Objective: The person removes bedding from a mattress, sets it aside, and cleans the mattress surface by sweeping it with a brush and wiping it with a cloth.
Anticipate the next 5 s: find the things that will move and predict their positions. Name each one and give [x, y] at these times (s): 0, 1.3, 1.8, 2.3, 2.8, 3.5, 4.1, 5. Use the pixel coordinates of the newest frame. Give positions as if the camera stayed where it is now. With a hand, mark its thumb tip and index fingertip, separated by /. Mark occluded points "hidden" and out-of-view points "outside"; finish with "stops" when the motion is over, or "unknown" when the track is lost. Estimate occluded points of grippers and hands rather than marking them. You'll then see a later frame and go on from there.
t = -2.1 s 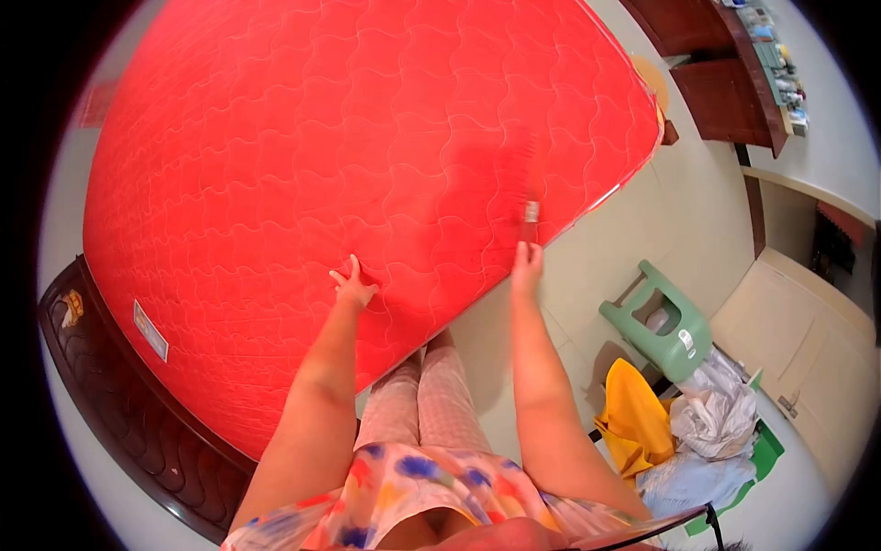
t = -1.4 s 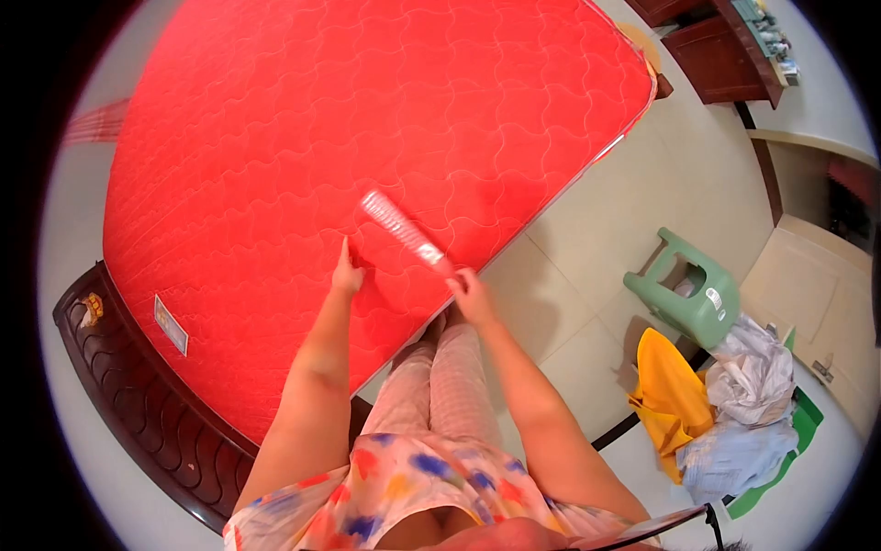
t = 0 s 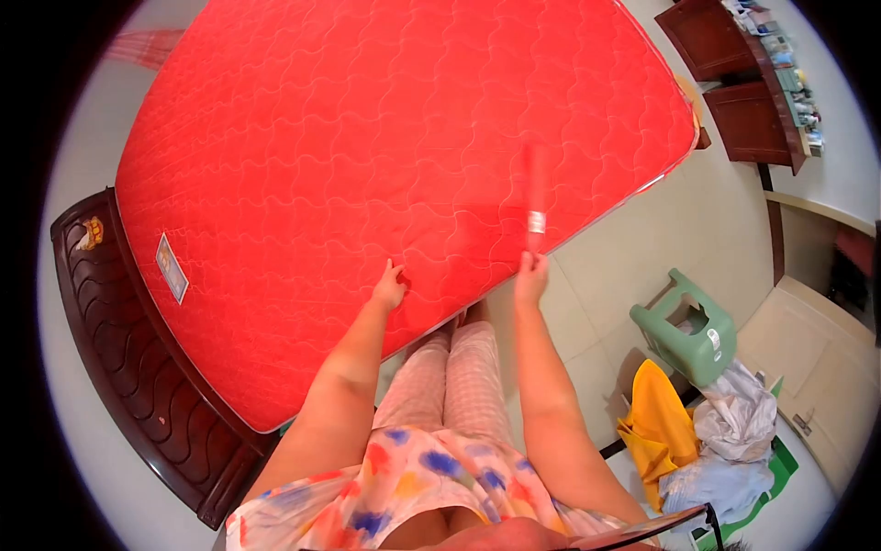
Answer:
red bed brush: [535, 204] [708, 183] [576, 136] [594, 68] [452, 38] outside [548, 48] [630, 78]
left hand: [404, 287]/[402, 266] [555, 212]/[533, 181] [539, 204]/[513, 176] [490, 185]/[463, 162] [467, 186]/[444, 165] [596, 105]/[568, 85] [597, 104]/[567, 86] [602, 143]/[580, 119]
right hand: [528, 253]/[532, 255] [698, 207]/[692, 213] [611, 168]/[614, 168] [618, 97]/[622, 102] [489, 61]/[494, 59] [604, 13]/[609, 16] [596, 62]/[597, 62] [666, 108]/[665, 109]

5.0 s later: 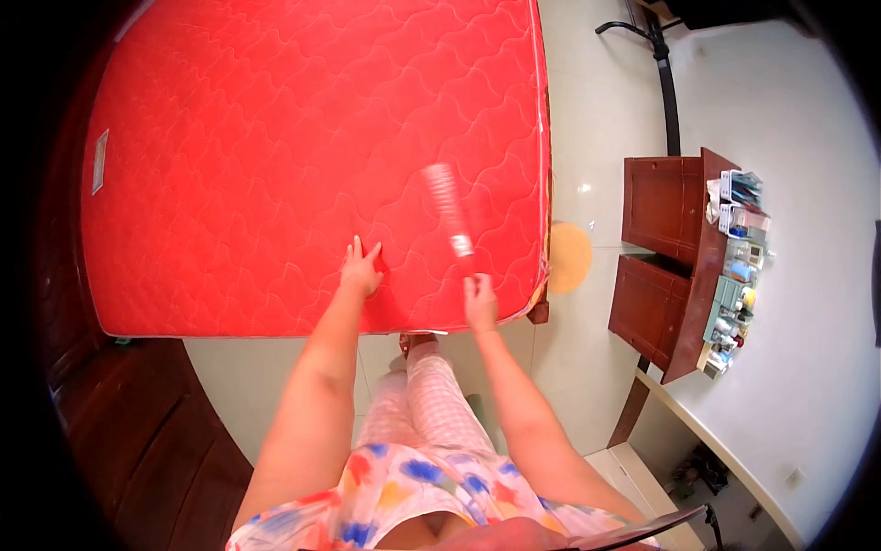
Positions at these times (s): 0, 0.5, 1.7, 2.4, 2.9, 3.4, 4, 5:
red bed brush: [454, 226] [564, 298] [694, 340] [732, 272] [741, 236] [735, 147] [566, 87] outside
small white cloth: [713, 200] [713, 200] [713, 200] [713, 200] [713, 206] [669, 189] [536, 166] hidden
left hand: [381, 277]/[377, 242] [383, 367]/[374, 335] [630, 343]/[631, 317] [721, 239]/[723, 229] [711, 209]/[709, 199] [660, 178]/[660, 178] [519, 162]/[508, 163] [504, 65]/[473, 61]
right hand: [469, 278]/[476, 276] [545, 336]/[548, 338] [689, 372]/[687, 371] [729, 310]/[725, 312] [744, 271]/[738, 272] [751, 187]/[748, 188] [610, 96]/[603, 93] outside

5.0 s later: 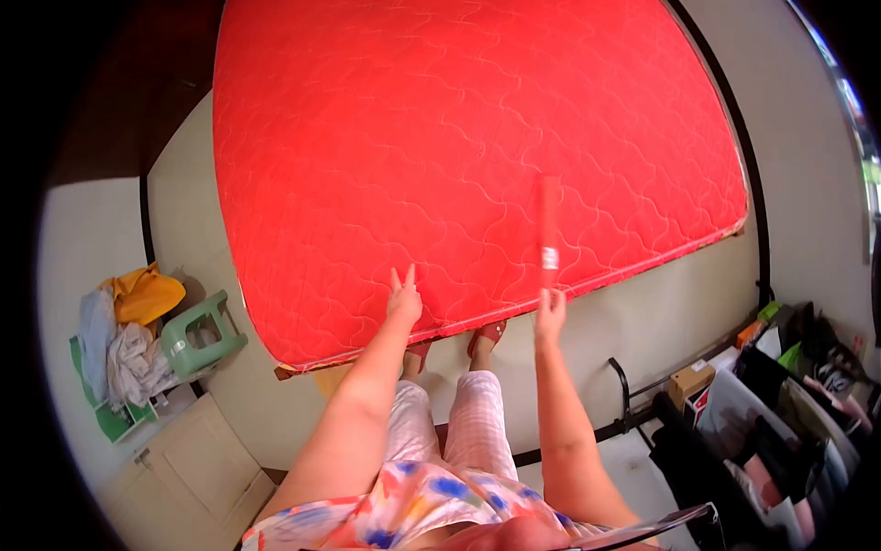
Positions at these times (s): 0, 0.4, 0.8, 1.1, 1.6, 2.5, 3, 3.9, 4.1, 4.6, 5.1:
red bed brush: [549, 238] [383, 245] [582, 190] [653, 221] [380, 154] [465, 61] [447, 54] [547, 110] [616, 192] [629, 239] [664, 298]
small white cloth: hidden hidden [430, 312] [426, 308] hidden hidden [377, 212] [375, 222] [378, 224] [496, 248] [507, 290]
left hand: [415, 294]/[410, 265] [423, 309]/[431, 275] [424, 305]/[433, 273] [427, 303]/[433, 273] [380, 254]/[381, 220] [371, 207]/[371, 179] [372, 211]/[374, 178] [379, 216]/[376, 181] [381, 213]/[374, 181] [495, 242]/[496, 210] [510, 280]/[510, 248]
right hand: [545, 291]/[546, 291] [429, 256]/[436, 250] [584, 234]/[582, 238] [635, 251]/[632, 257] [414, 185]/[422, 183] [466, 95]/[471, 99] [444, 88]/[449, 96] [530, 148]/[531, 154] [594, 224]/[593, 229] [603, 274]/[602, 277] [639, 327]/[636, 328]

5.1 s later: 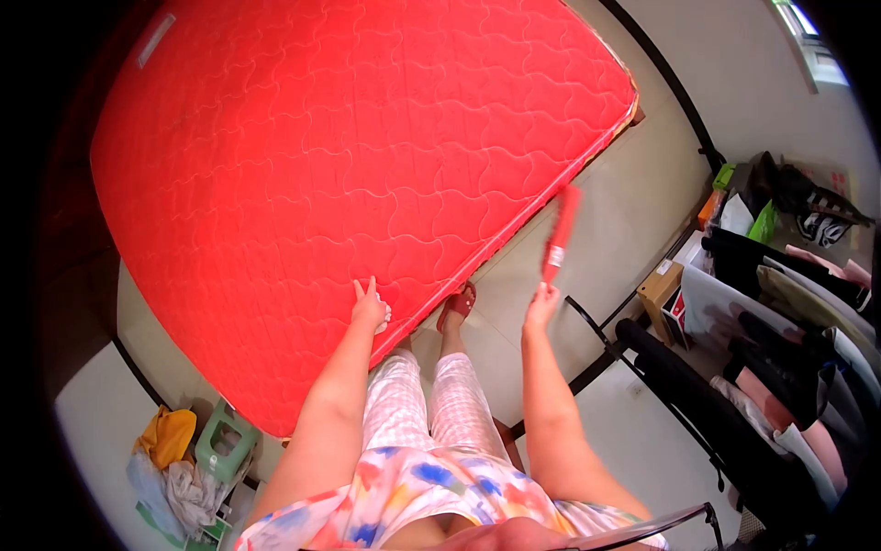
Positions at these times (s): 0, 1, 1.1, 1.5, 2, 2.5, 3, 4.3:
red bed brush: [560, 240] [503, 122] [561, 132] [542, 114] [499, 105] [660, 101] [596, 69] [490, 23]
small white cloth: [383, 317] [401, 290] [398, 285] [398, 234] [489, 215] [525, 190] [520, 177] [521, 154]
left hand: [383, 306]/[372, 276] [401, 279]/[384, 257] [398, 272]/[381, 250] [401, 221]/[381, 199] [491, 205]/[463, 179] [525, 177]/[500, 157] [518, 164]/[493, 143] [515, 147]/[494, 135]
right hand: [542, 284]/[542, 284] [511, 164]/[515, 169] [552, 171]/[552, 178] [535, 155]/[538, 159] [543, 133]/[547, 132] [662, 133]/[660, 136] [625, 99]/[627, 102] [536, 36]/[538, 37]

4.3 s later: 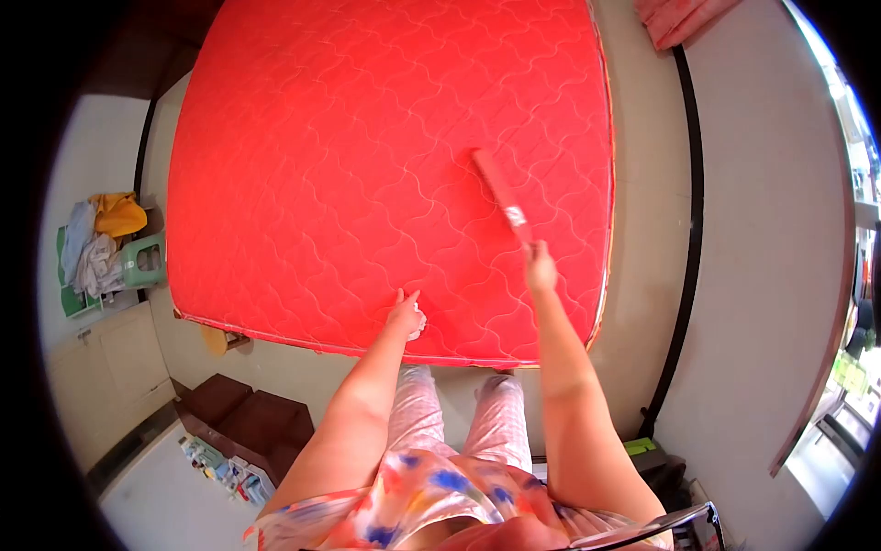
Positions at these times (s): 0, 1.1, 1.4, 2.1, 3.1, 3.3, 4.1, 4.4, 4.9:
red bed brush: [504, 200] [374, 215] [472, 158] [663, 132] [576, 46] [480, 109] [484, 22] [396, 129] [368, 89]
small white cloth: [417, 324] [456, 336] [457, 333] [575, 298] [535, 248] [531, 226] [538, 219] [535, 210] [527, 215]
left hand: [416, 316]/[418, 291] [452, 333]/[441, 293] [452, 332]/[440, 293] [579, 290]/[546, 262] [532, 236]/[516, 233] [524, 216]/[510, 212] [534, 221]/[495, 202] [530, 202]/[495, 200] [501, 212]/[511, 208]
right hand: [527, 246]/[533, 246] [416, 245]/[422, 234] [494, 204]/[503, 194] [668, 176]/[670, 174] [601, 81]/[603, 83] [531, 126]/[531, 122] [513, 46]/[517, 43] [447, 117]/[432, 111] [411, 78]/[404, 76]

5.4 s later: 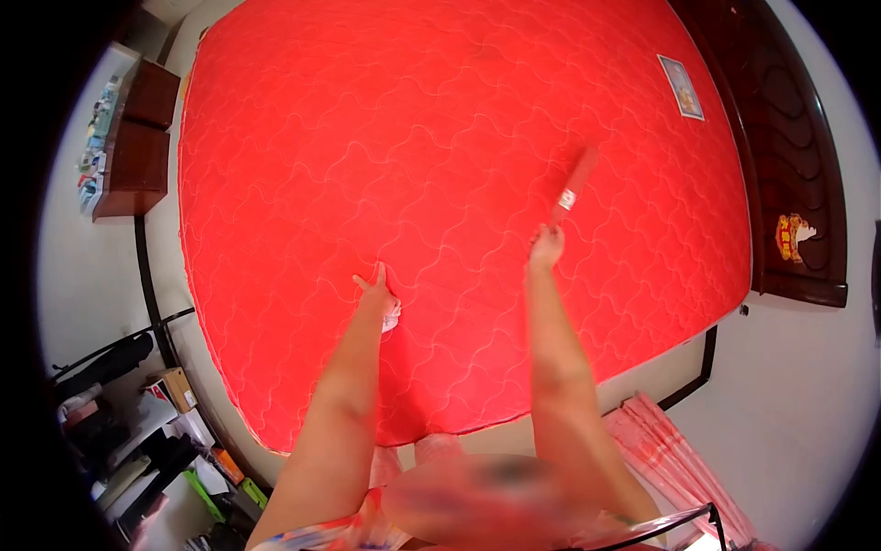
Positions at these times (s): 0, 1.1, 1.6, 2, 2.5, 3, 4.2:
red bed brush: [573, 189] [621, 220] [570, 263] [502, 286] [595, 396] [432, 362] [537, 346]
small white cloth: [391, 315] [392, 320] [391, 319] [378, 310] [382, 375] [377, 403] [375, 401]
left hand: [390, 299]/[382, 270] [392, 301]/[381, 263] [392, 301]/[382, 262] [381, 290]/[379, 258] [390, 358]/[383, 325] [384, 393]/[387, 361] [383, 393]/[386, 356]
right hand: [543, 225]/[550, 222] [595, 245]/[595, 246] [546, 309]/[547, 305] [494, 338]/[499, 332] [558, 405]/[561, 404] [448, 408]/[455, 401] [527, 387]/[527, 383]

